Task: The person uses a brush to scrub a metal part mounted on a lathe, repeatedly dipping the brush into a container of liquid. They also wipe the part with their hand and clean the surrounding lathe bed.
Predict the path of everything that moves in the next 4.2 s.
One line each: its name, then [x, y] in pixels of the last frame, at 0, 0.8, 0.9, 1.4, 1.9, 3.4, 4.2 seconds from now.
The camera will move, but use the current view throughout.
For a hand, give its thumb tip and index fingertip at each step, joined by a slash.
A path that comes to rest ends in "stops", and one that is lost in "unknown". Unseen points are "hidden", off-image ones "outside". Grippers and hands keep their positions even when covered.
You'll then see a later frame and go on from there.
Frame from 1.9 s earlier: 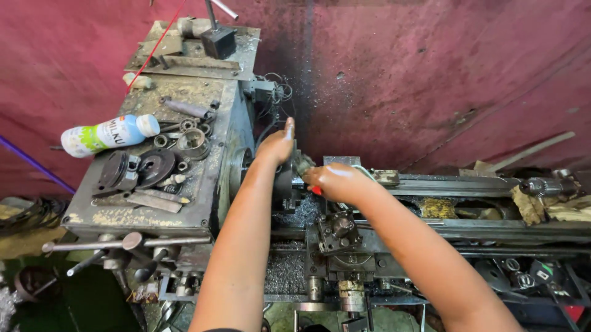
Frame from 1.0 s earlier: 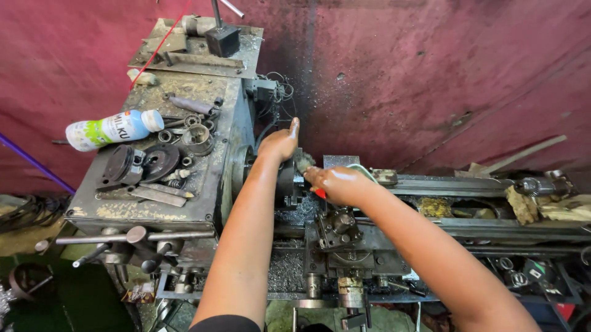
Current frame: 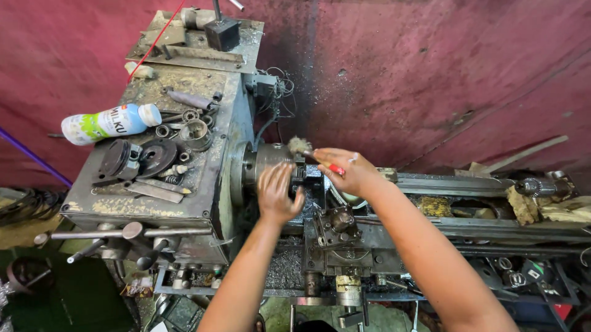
red-tipped wooden brush: [316, 157] [299, 162] [307, 154] [311, 169] [313, 157] [327, 148] [290, 145]
left hand: [299, 189]/[293, 165] [273, 172]/[271, 161] [269, 145]/[278, 140] [292, 117]/[292, 138] [289, 114]/[291, 137] [299, 184]/[292, 153] [294, 202]/[292, 179]
right hand: [319, 167]/[313, 157] [302, 176]/[301, 167] [310, 169]/[310, 158] [310, 179]/[312, 172] [316, 173]/[312, 161] [330, 157]/[324, 149] [293, 149]/[287, 145]

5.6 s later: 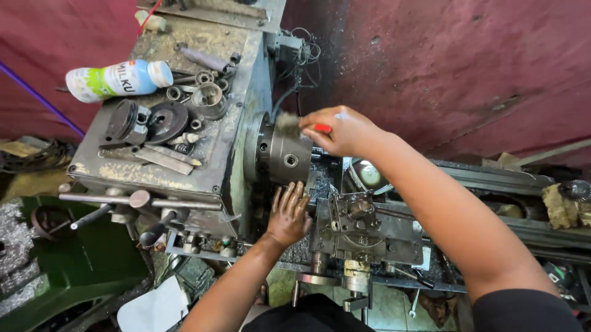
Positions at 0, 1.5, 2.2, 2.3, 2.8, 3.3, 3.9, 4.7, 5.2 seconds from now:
red-tipped wooden brush: [304, 125] [312, 96] [287, 104] [288, 103] [304, 114] [305, 121] [312, 164] [301, 99] [301, 109]
left hand: [305, 213]/[309, 197] [322, 146]/[309, 123] [337, 126]/[338, 126] [337, 129]/[335, 129] [331, 169]/[328, 170] [320, 191]/[316, 188] [329, 210]/[325, 208] [338, 126]/[329, 114] [329, 137]/[321, 130]
right hand: [303, 132]/[300, 126] [314, 96]/[310, 96] [283, 109]/[280, 108] [285, 107]/[283, 106] [306, 116]/[299, 115] [305, 130]/[310, 128] [314, 165]/[315, 164] [300, 99]/[298, 95] [301, 112]/[298, 110]

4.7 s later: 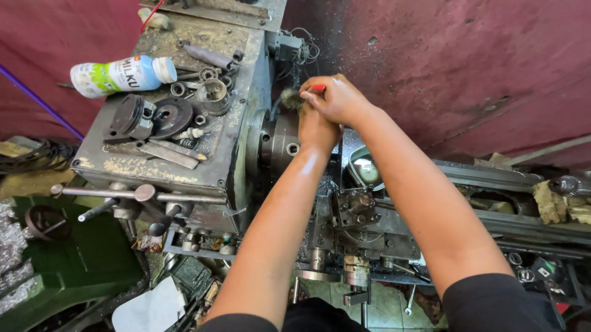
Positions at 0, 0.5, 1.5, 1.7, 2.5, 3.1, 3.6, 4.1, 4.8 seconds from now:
red-tipped wooden brush: [303, 94] [303, 103] [317, 111] [318, 112] [315, 107] [309, 143] [329, 134] [335, 132] [344, 122]
left hand: [338, 122]/[330, 110] [330, 132]/[322, 125] [321, 171]/[317, 172] [323, 160]/[318, 163] [318, 166]/[320, 160] [274, 95]/[286, 93] [307, 89]/[307, 104] [322, 109]/[307, 113] [321, 113]/[309, 107]
right hand: [303, 94]/[300, 90] [303, 107]/[301, 105] [317, 116]/[313, 111] [317, 118]/[314, 112] [315, 108]/[311, 104] [305, 141]/[304, 142] [327, 125]/[330, 132] [330, 118]/[329, 126] [343, 116]/[339, 117]

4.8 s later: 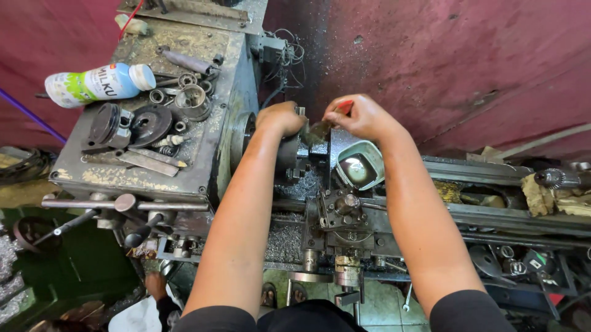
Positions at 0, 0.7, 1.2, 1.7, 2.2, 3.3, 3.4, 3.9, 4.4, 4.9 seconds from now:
red-tipped wooden brush: [328, 123] [320, 120] [316, 126] [317, 123] [325, 104] [322, 101] [321, 108] [329, 100] [325, 108] [323, 100]
left hand: [306, 115]/[295, 109] [300, 93]/[296, 112] [296, 85]/[292, 109] [292, 83]/[290, 109] [293, 79]/[293, 108] [294, 79]/[295, 103] [298, 82]/[297, 109] [305, 88]/[300, 110] [305, 116]/[300, 114] [300, 135]/[298, 114]
right hand: [326, 117]/[323, 118] [315, 110]/[318, 118] [316, 111]/[313, 120] [316, 112]/[313, 121] [322, 94]/[319, 99] [321, 98]/[318, 98] [319, 106]/[317, 107] [330, 98]/[329, 96] [325, 103]/[327, 101] [325, 95]/[323, 100]

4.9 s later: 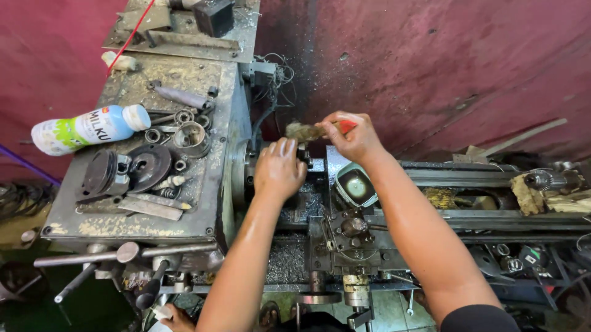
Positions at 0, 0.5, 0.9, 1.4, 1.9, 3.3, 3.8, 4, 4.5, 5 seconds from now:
red-tipped wooden brush: [320, 130] [297, 137] [286, 175] [301, 184] [323, 163] [327, 158] [326, 142] [329, 162] [330, 156] [326, 165]
metal lathe chuck: [281, 168] [274, 171] [277, 171] [277, 174] [279, 173] [281, 176] [280, 179] [281, 181] [281, 180] [280, 176]
left hand: [298, 162]/[295, 142] [297, 210]/[296, 194] [293, 217]/[297, 205] [293, 221]/[297, 206] [280, 190]/[275, 178] [304, 122]/[297, 139] stops
right hand: [323, 125]/[320, 129] [296, 140]/[294, 136] [285, 174]/[283, 176] [301, 187]/[295, 185] [320, 162]/[316, 160] [316, 161]/[314, 157] [320, 146]/[318, 143] [320, 166]/[318, 164] [318, 157]/[315, 153] [314, 166]/[313, 165]

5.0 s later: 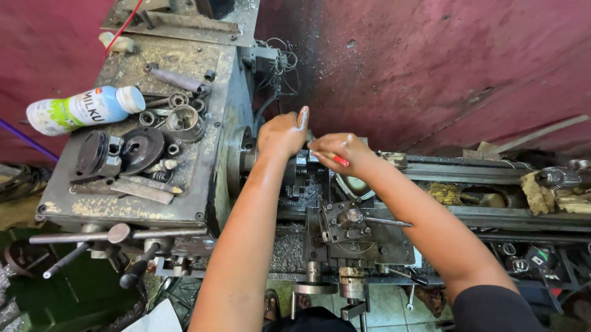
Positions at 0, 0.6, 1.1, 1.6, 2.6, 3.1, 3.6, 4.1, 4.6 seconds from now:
red-tipped wooden brush: [324, 152] [330, 153] [337, 176] [331, 144] [331, 149] [340, 138] [318, 131] [279, 139] [293, 144]
left hand: [306, 109]/[296, 122] [306, 111]/[296, 122] [305, 111]/[295, 123] [300, 102]/[298, 125] [303, 109]/[292, 119] [298, 154]/[293, 139] [295, 212]/[292, 200] [316, 211]/[313, 207] [334, 185]/[337, 179]
right hand: [312, 153]/[311, 151] [320, 161]/[318, 157] [328, 184]/[322, 181] [319, 149]/[315, 142] [321, 151]/[318, 145] [331, 139]/[325, 135] [310, 132]/[305, 126] [270, 149]/[274, 141] [280, 148]/[279, 147]

